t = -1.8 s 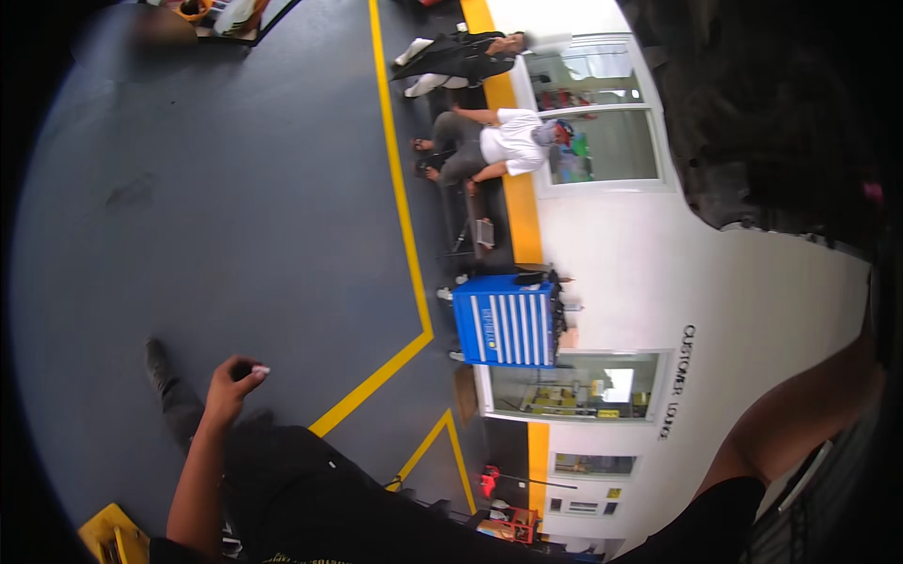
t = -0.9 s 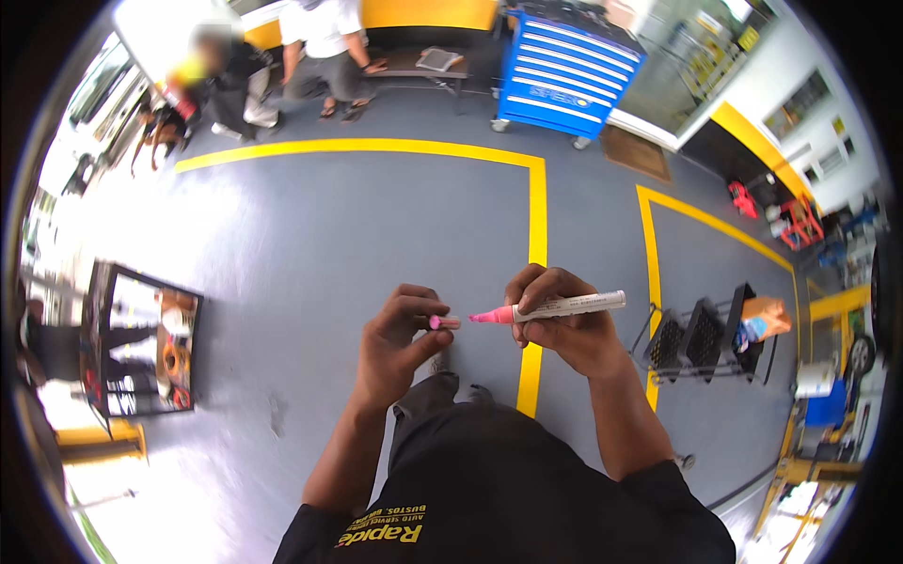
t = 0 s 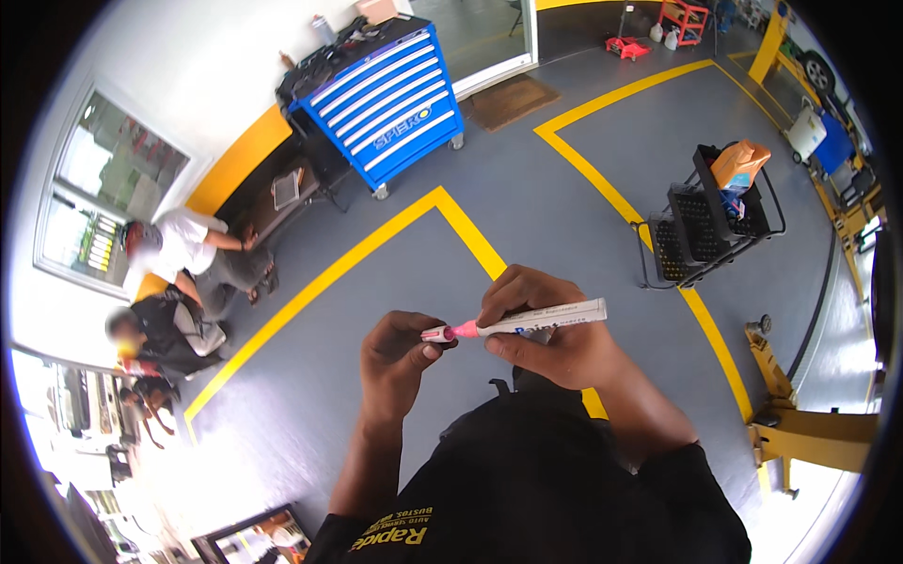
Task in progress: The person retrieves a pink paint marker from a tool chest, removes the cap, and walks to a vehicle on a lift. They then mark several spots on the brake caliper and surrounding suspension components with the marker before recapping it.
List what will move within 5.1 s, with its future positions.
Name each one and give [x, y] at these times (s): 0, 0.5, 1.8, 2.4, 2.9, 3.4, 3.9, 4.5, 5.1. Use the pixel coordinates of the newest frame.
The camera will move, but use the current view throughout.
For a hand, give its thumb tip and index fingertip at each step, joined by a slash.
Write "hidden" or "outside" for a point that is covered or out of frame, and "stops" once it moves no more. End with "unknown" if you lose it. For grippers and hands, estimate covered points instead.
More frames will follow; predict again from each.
pink paint marker: [531, 320] [596, 143] [462, 11] [453, 7] outside outside outside outside outside
small pink marker cap: [437, 334] [500, 166] [438, 27] [432, 18] [401, 7] [385, 14] [376, 6] outside outside
left hand: [438, 348]/[430, 325] [502, 172]/[492, 158] [436, 33]/[433, 24] [433, 20]/[427, 17] [395, 2]/[398, 13] [378, 11]/[381, 20] [373, 5]/[373, 8] outside outside
right hand: [491, 350]/[493, 326] [558, 152]/[564, 129] [450, 13]/[449, 16] [444, 6]/[445, 13] outside [393, 0]/[393, 4] outside outside outside

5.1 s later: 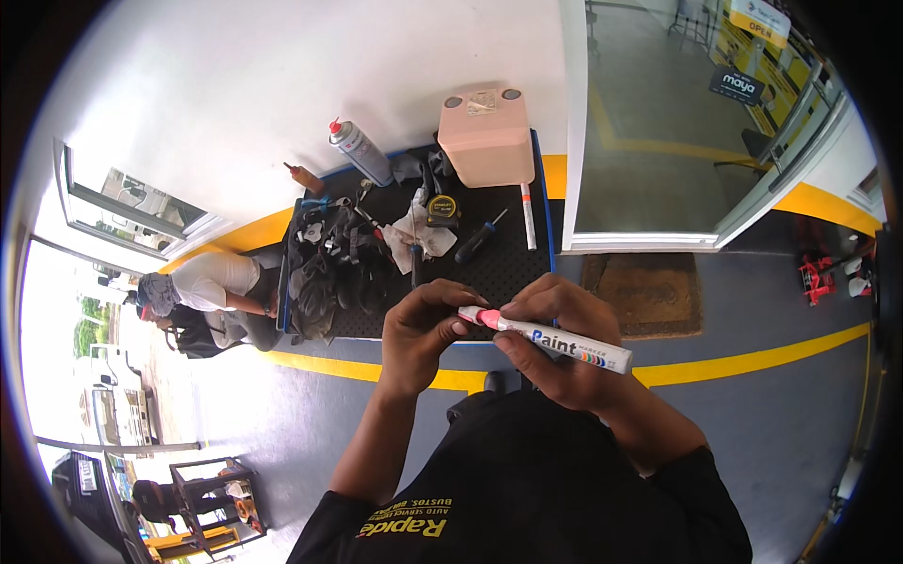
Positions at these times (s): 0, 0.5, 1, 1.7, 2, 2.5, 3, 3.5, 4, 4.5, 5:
pink paint marker: [553, 340] [551, 303] [536, 292] [524, 290] [558, 266] [540, 261] [540, 271] [537, 271] [532, 272] stops
small pink marker cap: [470, 313] [476, 309] [480, 309] [471, 310] [388, 289] [422, 295] [458, 294] [460, 302] [464, 316] [462, 314] [471, 325]
left hand: [468, 329]/[467, 299] [472, 322]/[460, 297] [475, 313]/[474, 301] [453, 288]/[457, 318] [376, 283]/[386, 293] [411, 292]/[419, 291] [451, 304]/[442, 285] [457, 312]/[448, 289] [456, 325]/[450, 302] [458, 324]/[452, 300] [462, 333]/[460, 311]
right hand: [500, 338]/[512, 317] [507, 307]/[511, 295] [513, 289]/[512, 297] [507, 289]/[503, 293] [551, 249]/[544, 258] [539, 245]/[532, 266] [532, 259]/[523, 271] [520, 264]/[516, 273] [502, 279]/[507, 288] [514, 269]/[514, 280] [507, 285]/[514, 297]

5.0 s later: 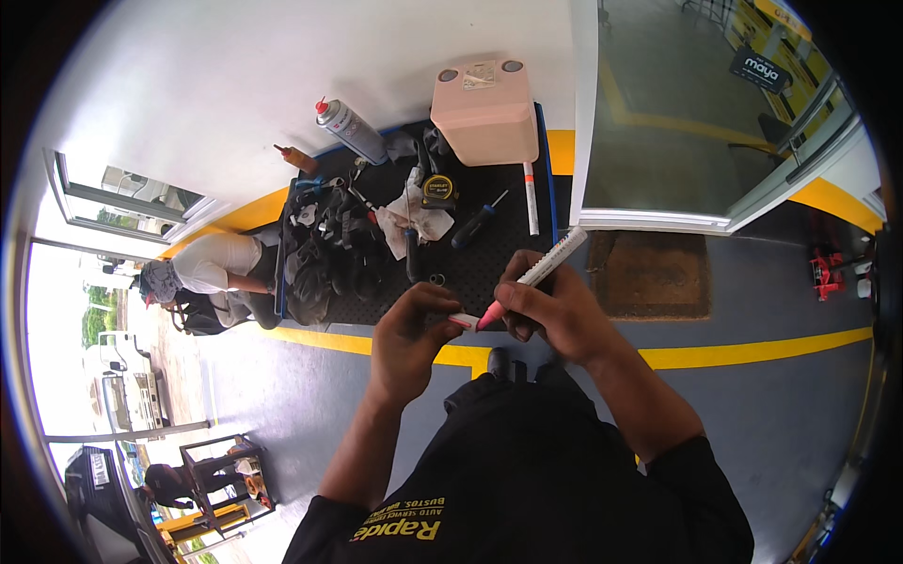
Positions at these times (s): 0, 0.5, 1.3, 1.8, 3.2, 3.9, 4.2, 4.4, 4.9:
pink paint marker: [532, 278] [538, 272] [532, 275] [536, 269] [417, 358] [313, 407] [313, 413] [317, 418] [332, 410]
small pink marker cap: [464, 321] [460, 313] [473, 321] [471, 316] [465, 291] stops
blue tool chest drawer with screwdriver foam tray: hidden hidden hidden hidden hidden [457, 326] [455, 325] [461, 324] [447, 355]
left hand: [454, 332]/[451, 309] [452, 322]/[445, 302] [468, 330]/[457, 309] [459, 323]/[457, 302] [419, 374]/[418, 347] [310, 417]/[328, 402] [307, 423]/[329, 408] [312, 429]/[332, 411] [343, 419]/[351, 409]
right hand: [500, 287]/[508, 298] [515, 268]/[519, 282] [500, 280]/[516, 296] [513, 263]/[522, 286] [451, 328]/[421, 335] [489, 330]/[487, 329] [485, 319]/[486, 315] [491, 322]/[494, 316] [505, 388]/[502, 396]

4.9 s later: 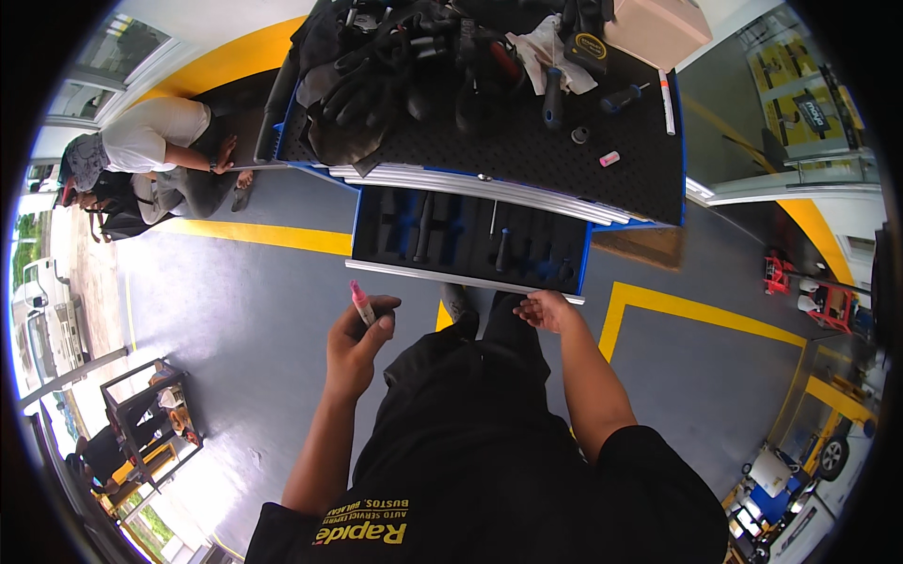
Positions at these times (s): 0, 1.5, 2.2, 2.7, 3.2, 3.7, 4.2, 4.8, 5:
pink paint marker: [364, 306] [387, 313] [388, 342] [391, 336] [388, 334] [388, 333] [389, 333] [386, 326] [378, 325]
blue tool chest drawer with pliers foam tray: hidden [459, 259] [444, 269] stops
white marker with teal band: hidden [479, 301] [479, 301] [479, 301] [478, 299] [483, 296] [484, 297] [483, 285] [483, 278]
left hand: [390, 320]/[394, 305] [401, 319]/[407, 315] [395, 345]/[397, 339] [399, 339]/[398, 334] [396, 340]/[396, 334] [398, 341]/[396, 333] [397, 338]/[394, 333] [398, 330]/[401, 323] [389, 329]/[395, 324]
right hand: [528, 293]/[524, 302] [515, 279]/[512, 287] [468, 245]/[469, 246] [499, 321]/[510, 309] [476, 293]/[492, 279] [455, 315]/[471, 309] [454, 314]/[469, 308] [353, 172]/[353, 135] [354, 156]/[344, 122]

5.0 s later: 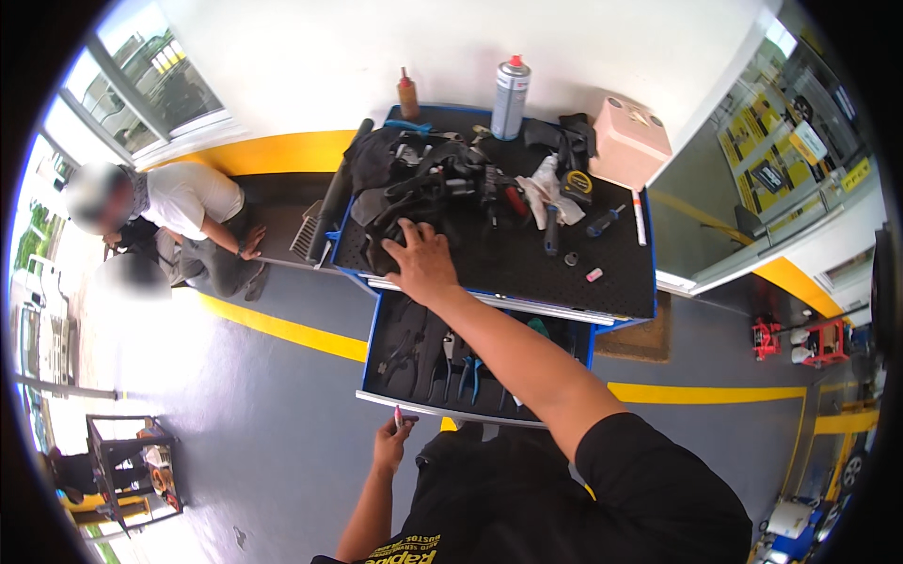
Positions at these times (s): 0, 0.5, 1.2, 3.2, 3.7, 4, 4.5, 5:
pink paint marker: [398, 419] [399, 416] [387, 412] [398, 428] [399, 430] [394, 443] [402, 468] [404, 369]
bunch of dark work gloves: [402, 237] [456, 202] [405, 232] stops
blue and black cutting pliers: [411, 127] [411, 127] [411, 127] [411, 127] [411, 127] [411, 127] [418, 129] [536, 175]
left hand: [408, 423]/[413, 420] [408, 419]/[415, 416] [396, 410]/[401, 408] [419, 420]/[428, 426] [418, 423]/[426, 428] [413, 431]/[422, 435] [418, 451]/[429, 453] [440, 353]/[449, 354]
right hand: [396, 272]/[390, 241] [470, 198]/[476, 200] [470, 243]/[471, 232] [472, 381]/[474, 362] [456, 380]/[461, 370] [435, 160]/[433, 169] [438, 136]/[449, 130] [543, 138]/[542, 135]

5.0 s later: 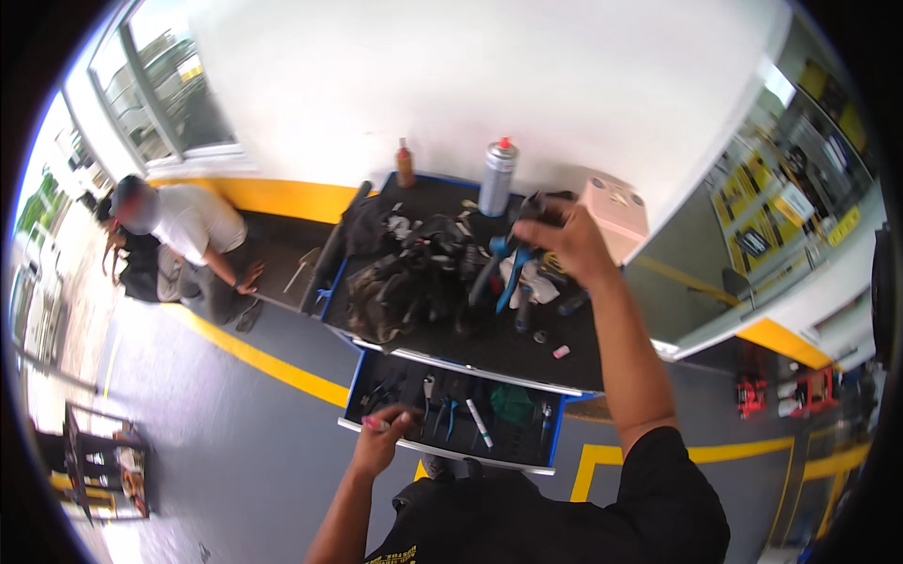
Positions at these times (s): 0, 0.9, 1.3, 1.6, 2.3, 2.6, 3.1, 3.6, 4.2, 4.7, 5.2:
pink paint marker: [377, 424] [529, 379] [526, 380] [541, 392] [555, 375] [555, 376] stops
blue and black cutting pliers: [506, 265] [576, 362] [574, 367] [569, 380] [577, 395] stops
left hand: [410, 414]/[419, 415] [561, 390]/[556, 382] [558, 392]/[552, 383] [565, 408]/[554, 398] [554, 375]/[560, 382] [556, 372]/[563, 379] [559, 373]/[563, 382] [558, 378]/[556, 385] [558, 381]/[552, 387] [559, 384]/[550, 386] [558, 392]/[545, 385]
right hand: [515, 230]/[517, 225] [556, 397]/[595, 354] [553, 406]/[593, 357] [544, 419]/[578, 365] [568, 420]/[581, 384] [568, 417]/[578, 384] [570, 416]/[579, 380] [571, 415]/[580, 378] [569, 417]/[580, 380] stops

